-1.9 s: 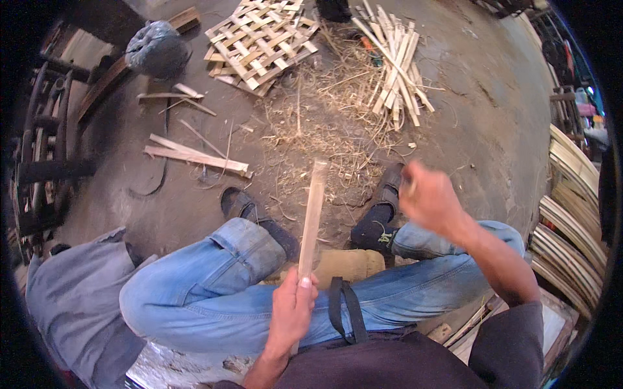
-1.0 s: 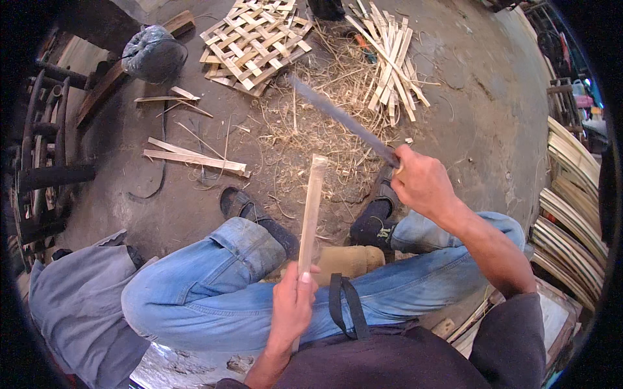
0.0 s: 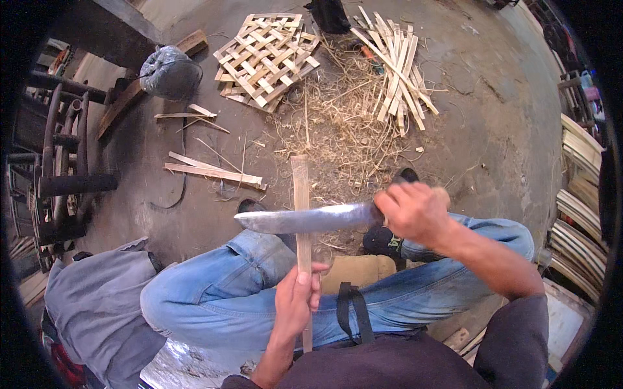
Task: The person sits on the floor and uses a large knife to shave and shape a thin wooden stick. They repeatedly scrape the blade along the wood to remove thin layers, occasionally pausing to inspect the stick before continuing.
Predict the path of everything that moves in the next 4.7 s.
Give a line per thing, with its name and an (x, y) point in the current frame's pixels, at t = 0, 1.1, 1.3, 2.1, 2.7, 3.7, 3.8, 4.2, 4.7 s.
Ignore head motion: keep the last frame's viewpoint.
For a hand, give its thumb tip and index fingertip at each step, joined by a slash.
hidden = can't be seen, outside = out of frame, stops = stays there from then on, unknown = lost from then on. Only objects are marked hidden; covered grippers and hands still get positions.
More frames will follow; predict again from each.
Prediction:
large knife with wooden handle: (336, 216) (380, 131) (334, 165) (316, 181) (317, 192) (317, 216) (328, 189) (340, 187) (347, 182)
thin flat bamboo strip: (304, 248) (315, 243) (323, 248) (317, 258) (317, 258) (313, 259) (312, 254) (316, 251) (319, 249)
left hand: (303, 270)/(322, 266) (309, 261)/(333, 256) (319, 264)/(337, 261) (327, 225)/(342, 230) (328, 225)/(338, 234) (318, 236)/(333, 244) (315, 242)/(330, 250) (318, 248)/(330, 262) (320, 247)/(333, 252)
right hand: (392, 205)/(391, 196) (381, 182)/(389, 173) (369, 206)/(377, 187) (388, 198)/(387, 181) (389, 202)/(388, 188) (386, 209)/(386, 198) (386, 199)/(385, 192) (400, 179)/(400, 174) (403, 184)/(404, 174)

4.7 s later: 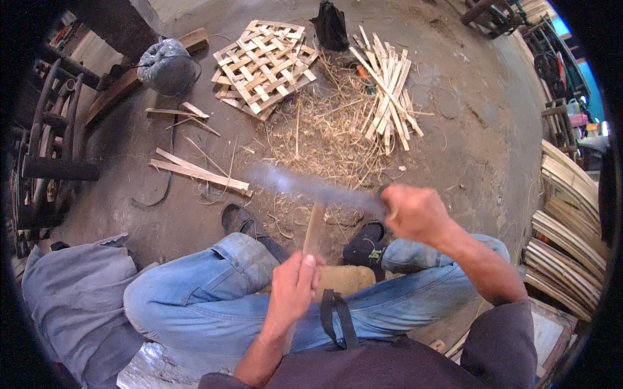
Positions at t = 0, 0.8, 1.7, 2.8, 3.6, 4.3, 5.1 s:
large knife with wooden handle: (336, 195) (388, 153) (462, 149) (444, 170) (436, 167) (413, 142) (363, 178)
thin flat bamboo strip: (308, 258) (360, 161) (392, 91) stops
wide flat bamboo strip: (199, 174) (199, 174) (199, 174) (192, 173) (188, 111) (263, 121) (351, 184)
left hand: (310, 255)/(321, 261) (293, 189)/(291, 175) (316, 195)/(320, 189) (246, 192)/(240, 182) (127, 79)/(133, 74) (226, 77)/(231, 67) (243, 83)/(261, 81)
right hand: (389, 199)/(390, 190) (356, 192)/(367, 186) (472, 177)/(475, 160) (469, 195)/(466, 180) (463, 193)/(460, 177) (426, 181)/(427, 161) (346, 222)/(351, 200)

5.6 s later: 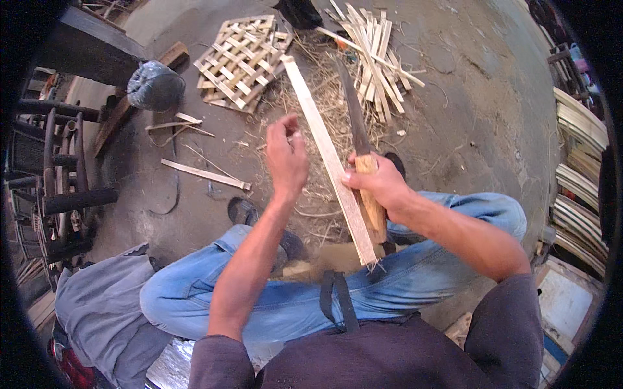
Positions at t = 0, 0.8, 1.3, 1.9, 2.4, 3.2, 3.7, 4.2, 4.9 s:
large knife with wooden handle: (360, 141) (355, 170) (319, 168) (274, 160) (299, 153) (294, 101) (283, 244) (317, 191) (329, 158)
wide flat bamboo strip: (331, 160) (256, 136) (225, 135) (225, 145) (227, 142) (263, 179) (270, 235) (292, 257) (280, 247)
left hand: (303, 139)/(295, 114) (279, 134)/(275, 121) (211, 111)/(213, 109) (182, 121)/(203, 132) (184, 121)/(206, 129) (234, 207)/(256, 201) (273, 260)/(287, 268) (292, 283)/(298, 299) (280, 274)/(287, 291)
right hand: (340, 179)/(348, 163) (354, 195)/(355, 188) (315, 184)/(324, 172) (291, 178)/(296, 167) (295, 172)/(302, 171) (267, 134)/(270, 128) (331, 232)/(326, 219) (357, 201)/(357, 192) (360, 184)/(365, 169)

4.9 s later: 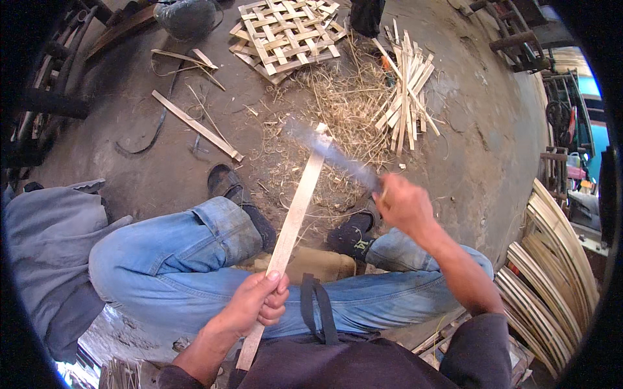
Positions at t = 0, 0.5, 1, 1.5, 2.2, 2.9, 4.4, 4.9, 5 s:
large knife with wooden handle: (352, 167) (407, 145) (412, 133) (376, 182) (346, 192) (335, 199) (458, 145) (451, 145) (448, 144)
wide flat bamboo strip: (286, 243) (294, 248) (338, 244) (309, 168) (267, 110) (287, 122) (360, 179) (350, 177) (347, 176)
left hand: (277, 271)/(279, 291) (282, 286)/(285, 304) (285, 305)/(289, 322) (308, 174)/(318, 163) (276, 159)/(298, 163) (288, 148)/(304, 136) (350, 191)/(347, 169) (357, 189)/(348, 169) (353, 187)/(343, 173)
right hand: (373, 204)/(382, 191) (380, 166)/(388, 163) (388, 155)/(386, 144) (363, 194)/(361, 193) (326, 223)/(333, 216) (322, 230)/(329, 221) (417, 173)/(422, 161) stops

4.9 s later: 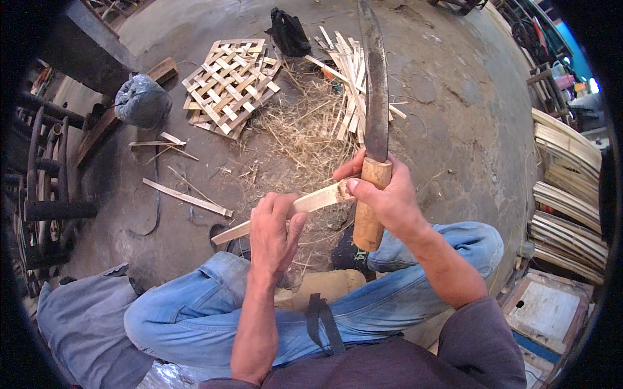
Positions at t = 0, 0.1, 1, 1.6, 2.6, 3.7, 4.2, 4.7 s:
large knife with wooden handle: (376, 134) (374, 135) (385, 79) (339, 154) (349, 127) (329, 193) (343, 181) (352, 160)
wide flat bamboo strip: (292, 208) (289, 207) (312, 193) (301, 250) (309, 232) (306, 245) (306, 258) (319, 254)
left hand: (308, 214)/(296, 198) (304, 213)/(293, 204) (308, 220)/(321, 224) (303, 258)/(312, 272) (286, 281)/(301, 270) (293, 320)/(299, 332) (294, 341)/(297, 352) (296, 343)/(305, 349)
right hand: (347, 180)/(350, 166) (351, 183)/(355, 167) (361, 122)/(376, 106) (377, 176)/(377, 173) (319, 161)/(329, 151) (361, 218)/(363, 211) (376, 190)/(373, 184) (333, 189)/(341, 182)

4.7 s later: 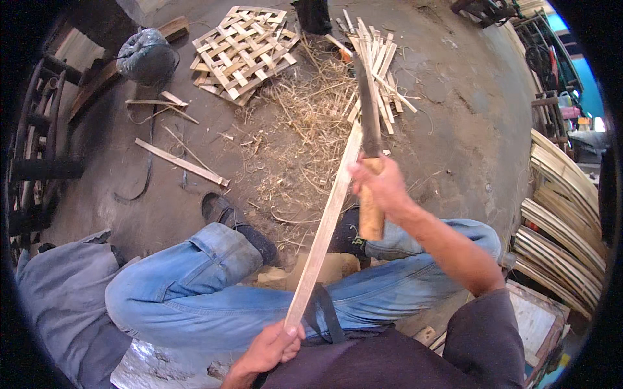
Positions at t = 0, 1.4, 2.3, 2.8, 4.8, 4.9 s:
large knife with wooden handle: (371, 141) (326, 223) (372, 150) (362, 175) (352, 174) (350, 173)
wide flat bamboo strip: (324, 233) (296, 247) (278, 214) (221, 174) (165, 179) (165, 179)
thin flat bamboo strip: (181, 162) (181, 162) (181, 162) (181, 162) (231, 121) (227, 128)
left hand: (294, 327)/(302, 334) (286, 306)/(295, 310) (290, 266)/(297, 251) (220, 178)/(214, 179) (308, 190)/(288, 174) (305, 192)/(285, 174)
right hand: (349, 167)/(356, 162) (366, 213)/(369, 202) (354, 157)/(355, 163) (345, 189)/(348, 189) (331, 228)/(336, 207) (331, 229)/(336, 208)

